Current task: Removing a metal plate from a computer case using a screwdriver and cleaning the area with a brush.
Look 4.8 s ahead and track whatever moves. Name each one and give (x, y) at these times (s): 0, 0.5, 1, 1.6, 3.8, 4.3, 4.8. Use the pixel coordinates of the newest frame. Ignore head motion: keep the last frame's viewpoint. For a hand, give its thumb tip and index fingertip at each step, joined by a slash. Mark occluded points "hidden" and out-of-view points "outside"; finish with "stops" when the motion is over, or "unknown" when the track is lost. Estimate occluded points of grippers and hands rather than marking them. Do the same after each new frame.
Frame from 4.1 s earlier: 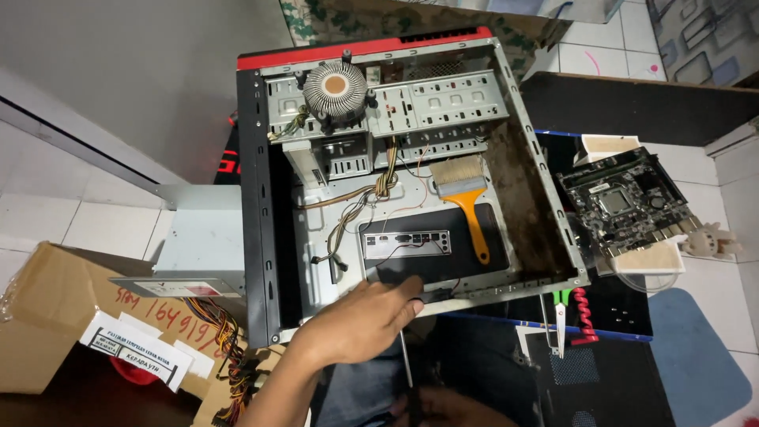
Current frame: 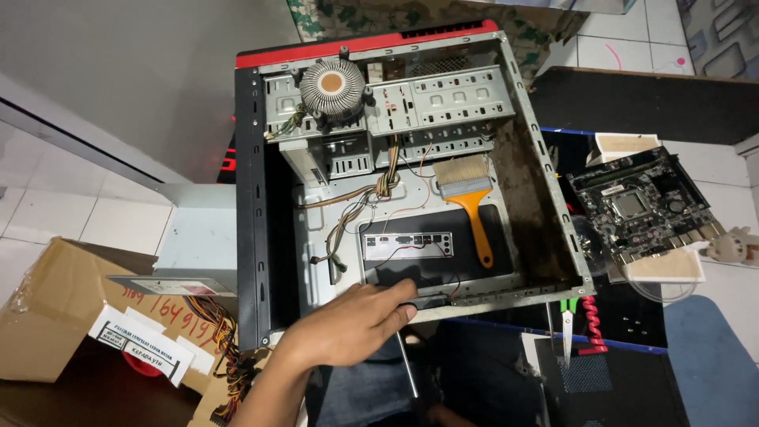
left hand: (410, 307)/(397, 314) (411, 317)/(400, 295) (413, 314)/(397, 292) (413, 310)/(395, 293) (416, 308)/(395, 299) (418, 306)/(395, 300) (418, 308)/(393, 305)

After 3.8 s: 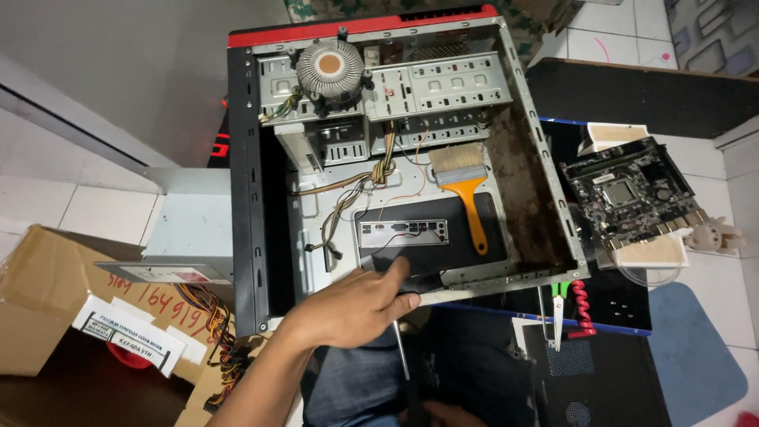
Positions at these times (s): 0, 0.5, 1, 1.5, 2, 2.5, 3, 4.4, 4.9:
black-handled screwdriver: hidden hidden (413, 378) (407, 378) (404, 378) (402, 377) (401, 379) (398, 380) (394, 380)

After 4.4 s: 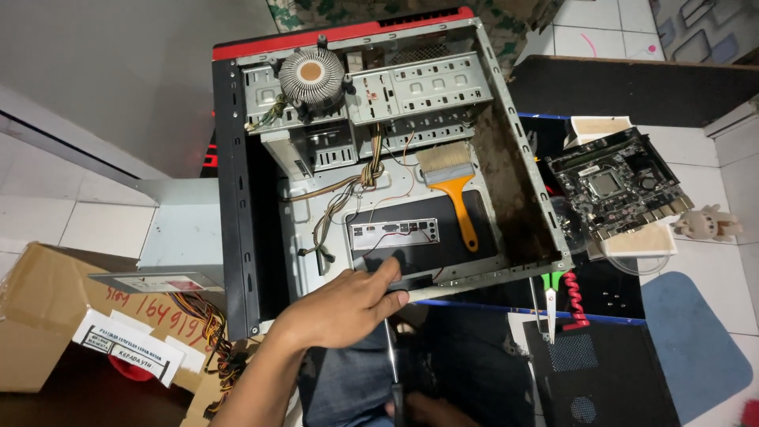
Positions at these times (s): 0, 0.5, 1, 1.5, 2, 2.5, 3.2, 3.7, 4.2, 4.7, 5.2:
right hand: (399, 411)/(390, 402) (414, 419)/(408, 410) (418, 426)/(404, 413) (408, 402)/(398, 417) (406, 401)/(400, 416) (403, 395)/(376, 408) (408, 398)/(385, 411) (417, 392)/(406, 402) (407, 421)/(401, 417) (408, 384)/(407, 408) (396, 412)/(375, 402)

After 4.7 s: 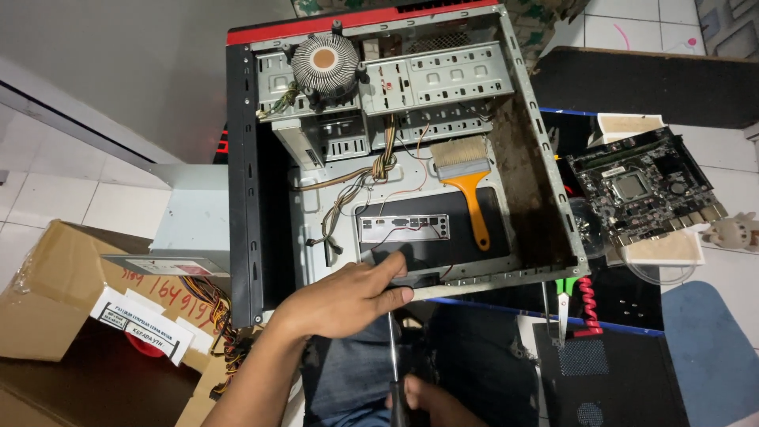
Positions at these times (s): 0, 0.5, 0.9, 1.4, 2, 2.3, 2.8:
right hand: (414, 378)/(412, 402) (400, 407)/(380, 394) (387, 403)/(389, 399) (385, 391)/(375, 370) (384, 393)/(374, 350) (379, 395)/(374, 346) (380, 356)/(382, 360)

